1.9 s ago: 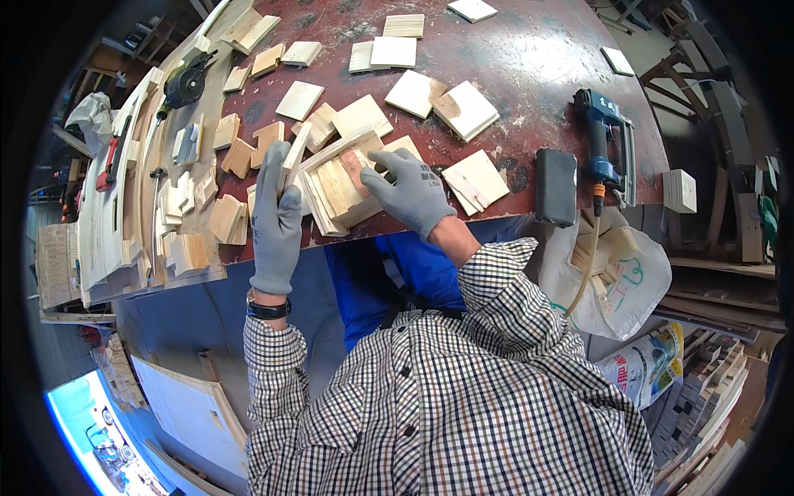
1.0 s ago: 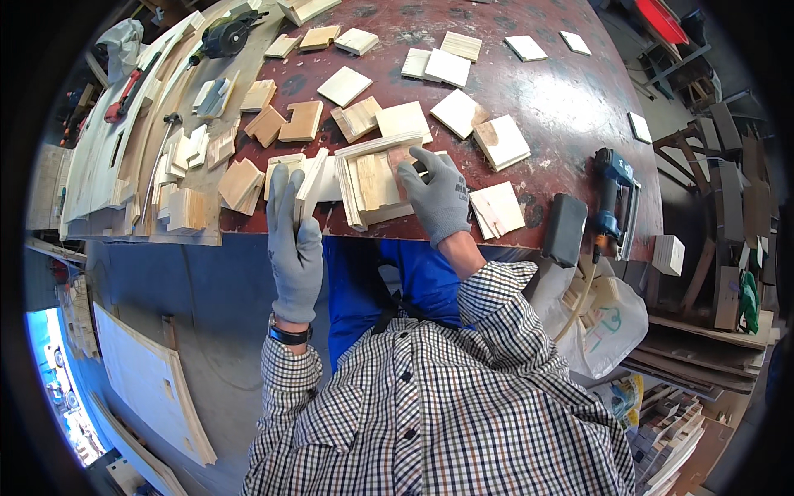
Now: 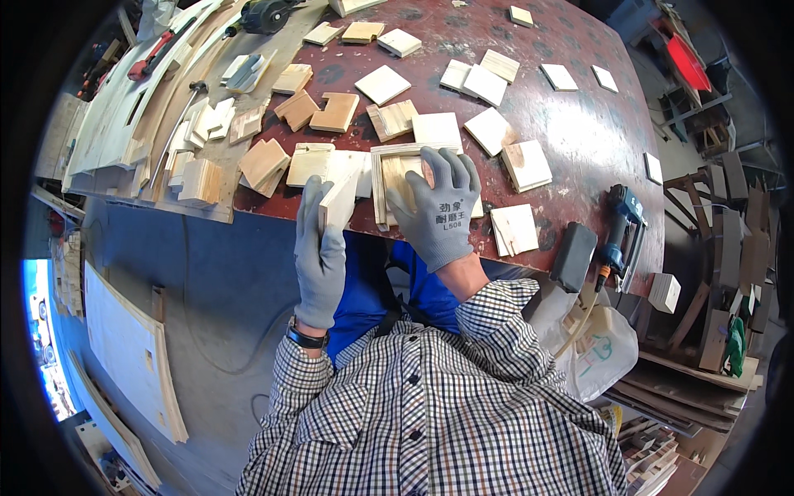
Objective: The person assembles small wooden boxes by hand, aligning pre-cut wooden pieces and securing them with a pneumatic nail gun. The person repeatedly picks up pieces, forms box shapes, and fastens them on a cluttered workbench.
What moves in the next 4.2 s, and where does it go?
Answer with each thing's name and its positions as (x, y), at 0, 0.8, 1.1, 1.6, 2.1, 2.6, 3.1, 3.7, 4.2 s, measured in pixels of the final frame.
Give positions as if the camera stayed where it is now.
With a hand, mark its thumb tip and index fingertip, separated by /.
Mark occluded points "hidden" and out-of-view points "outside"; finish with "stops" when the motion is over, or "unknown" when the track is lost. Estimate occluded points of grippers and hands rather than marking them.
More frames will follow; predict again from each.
pale plywood square: (340, 198) (338, 189) (337, 187) (343, 186) (351, 183) (398, 172) (409, 172) stops
left hand: (332, 222)/(324, 187) (331, 223)/(312, 186) (330, 223)/(320, 189) (344, 218)/(332, 176) (351, 219)/(339, 175) (400, 202)/(392, 154) (404, 208)/(425, 164) (403, 212)/(428, 169) (410, 211)/(423, 168)
right hand: (393, 194)/(411, 180) (408, 212)/(412, 197) (410, 210)/(411, 192) (450, 195)/(460, 166) (425, 219)/(445, 180) (424, 218)/(441, 179) (445, 201)/(445, 178) (442, 197)/(441, 172) (436, 200)/(440, 176)

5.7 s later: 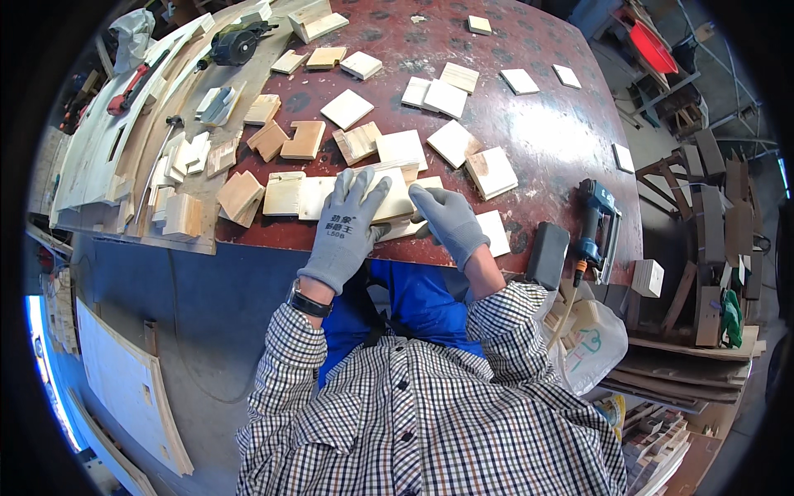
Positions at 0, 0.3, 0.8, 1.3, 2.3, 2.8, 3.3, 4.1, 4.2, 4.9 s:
pale plywood square: (386, 196) (385, 196) (376, 194) (407, 223) (414, 298) (418, 300) (520, 228) (510, 223) stops
wood stack with reddish strip: (397, 217) (393, 218) (392, 216) (391, 237) (388, 291) (388, 290) (397, 299) (391, 294) (391, 294) (382, 291)
thin pink wood strip: (474, 240) (474, 240) (474, 240) (474, 240) (474, 240) (474, 240) (474, 240) (469, 245) (468, 245) (420, 281)
left hand: (381, 228)/(388, 178) (377, 229)/(387, 179) (365, 229)/(384, 183) (404, 270)/(403, 206) (360, 264)/(430, 252) (368, 266)/(432, 258) (351, 269)/(422, 258) unknown
right hand: (413, 186)/(413, 210) (405, 193)/(403, 208) (393, 202)/(398, 201) (429, 231)/(430, 219) (435, 315)/(462, 254) (408, 334)/(441, 266) (508, 246)/(544, 209) (474, 251)/(484, 239) (473, 252)/(484, 241) (438, 287)/(440, 279)

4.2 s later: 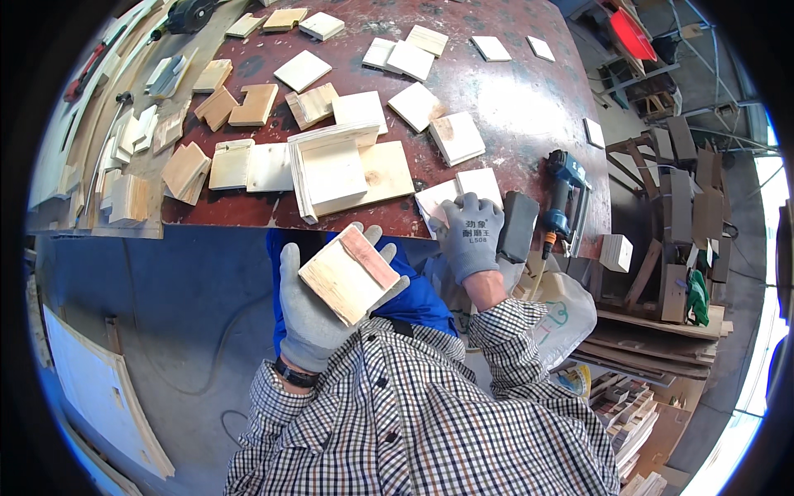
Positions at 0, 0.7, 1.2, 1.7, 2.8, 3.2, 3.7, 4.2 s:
wood stack with reddish strip: (349, 274) (350, 269) (352, 271) (355, 272) (353, 268) (360, 258) (370, 257) (387, 251)
thin pink wood strip: (431, 215) (383, 256) (352, 276) (355, 274) (357, 269) (362, 257) (375, 257) (392, 251)
left hand: (285, 245)/(358, 223) (287, 243)/(359, 227) (292, 241)/(369, 225) (290, 243)/(370, 227) (283, 244)/(362, 223) (295, 235)/(368, 214) (307, 231)/(382, 216) (325, 223)/(398, 214)
right hand: (435, 222)/(447, 210) (400, 263)/(402, 253) (368, 285)/(373, 275) (375, 279)/(377, 265) (356, 321)/(416, 223) (346, 311)/(400, 225) (359, 299)/(410, 219) (372, 286)/(432, 214)

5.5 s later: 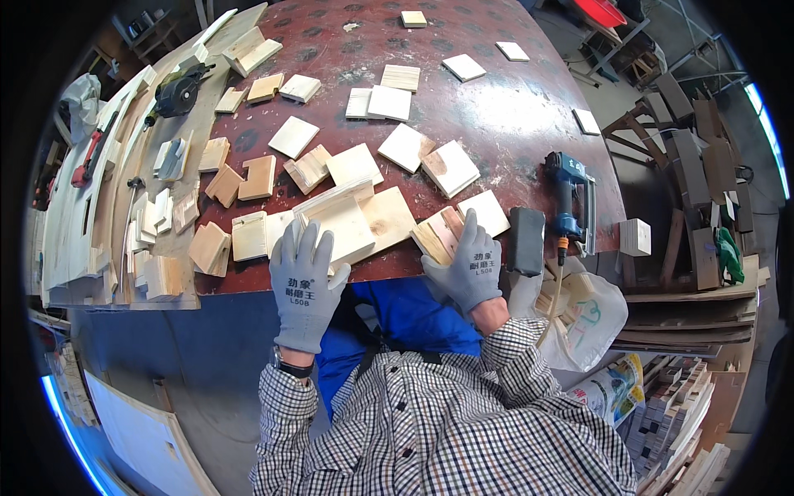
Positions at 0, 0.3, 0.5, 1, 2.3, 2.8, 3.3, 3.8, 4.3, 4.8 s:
stack of pale plywood squares: (344, 232) (344, 232) (344, 232) (339, 234) (339, 233) (335, 234) (336, 238) (328, 242) (334, 239) (342, 240)
left hand: (341, 268)/(327, 234) (350, 263)/(343, 224) (360, 255)/(363, 216) (356, 253)/(362, 217) (332, 245)/(355, 207) (320, 262)/(346, 216) (317, 267)/(340, 220) stops
right hand: (430, 259)/(474, 213) (436, 257)/(479, 211) (441, 257)/(483, 212) (439, 258)/(481, 212) (363, 292)/(377, 261) (339, 303)/(354, 262) (341, 306)/(348, 266) (340, 327)/(332, 291) (345, 315)/(345, 304) (342, 313)/(357, 268)

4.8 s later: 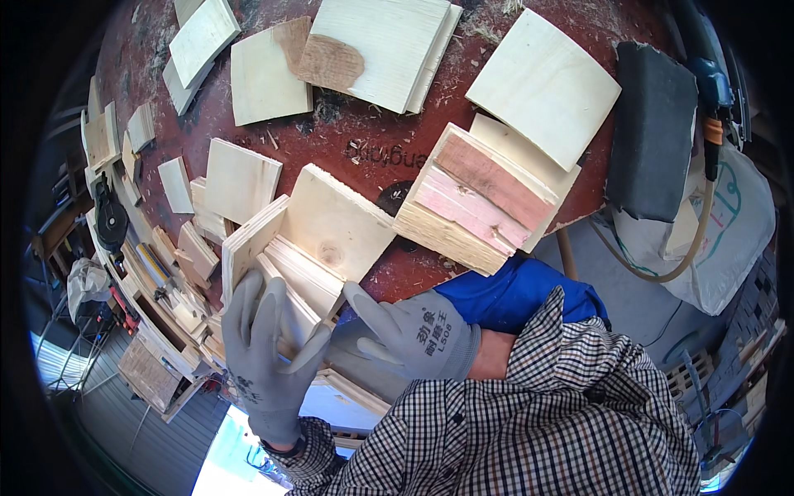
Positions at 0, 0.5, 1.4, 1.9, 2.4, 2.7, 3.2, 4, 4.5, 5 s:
thin pale wood square: (288, 301) (283, 297) (390, 106) outside (549, 1) outside outside (348, 141) (345, 107) (312, 175)
stack of pale plywood squares: (304, 281) (304, 281) (290, 300) stops
left hand: (310, 331)/(272, 282) (294, 333)/(262, 295) (377, 331)/(302, 372) (344, 267)/(274, 281) (346, 253)/(277, 262) (346, 251)/(281, 260) (347, 251)/(278, 265) (344, 253)/(280, 257) (345, 257)/(284, 256) (355, 249)/(278, 266)
right hand: (367, 343)/(349, 290) (371, 340)/(352, 280) (499, 116)/(452, 42) outside outside outside outside (345, 117)/(349, 90) (343, 86)/(354, 63) (328, 201)/(327, 144)

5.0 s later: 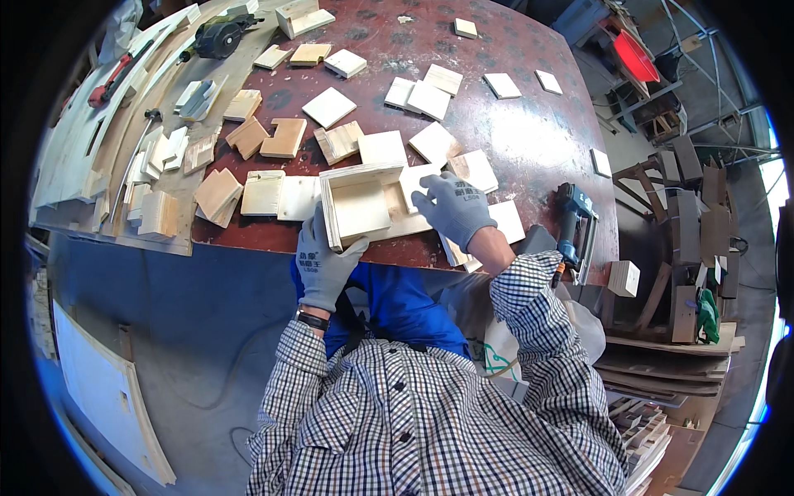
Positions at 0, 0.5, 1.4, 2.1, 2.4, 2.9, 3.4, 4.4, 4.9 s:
blue pneumatic nail gun: (574, 224) (574, 224) (574, 224) (574, 224) (574, 224) (574, 224) (573, 223) (635, 241) (451, 231)
right hand: (416, 199)/(428, 185) (378, 236)/(389, 208) (374, 238)/(386, 208) (376, 235)/(383, 209) (379, 230)/(382, 207) (373, 234)/(389, 201) (565, 212)/(590, 213) (620, 241)/(627, 243) (446, 242)/(447, 248)

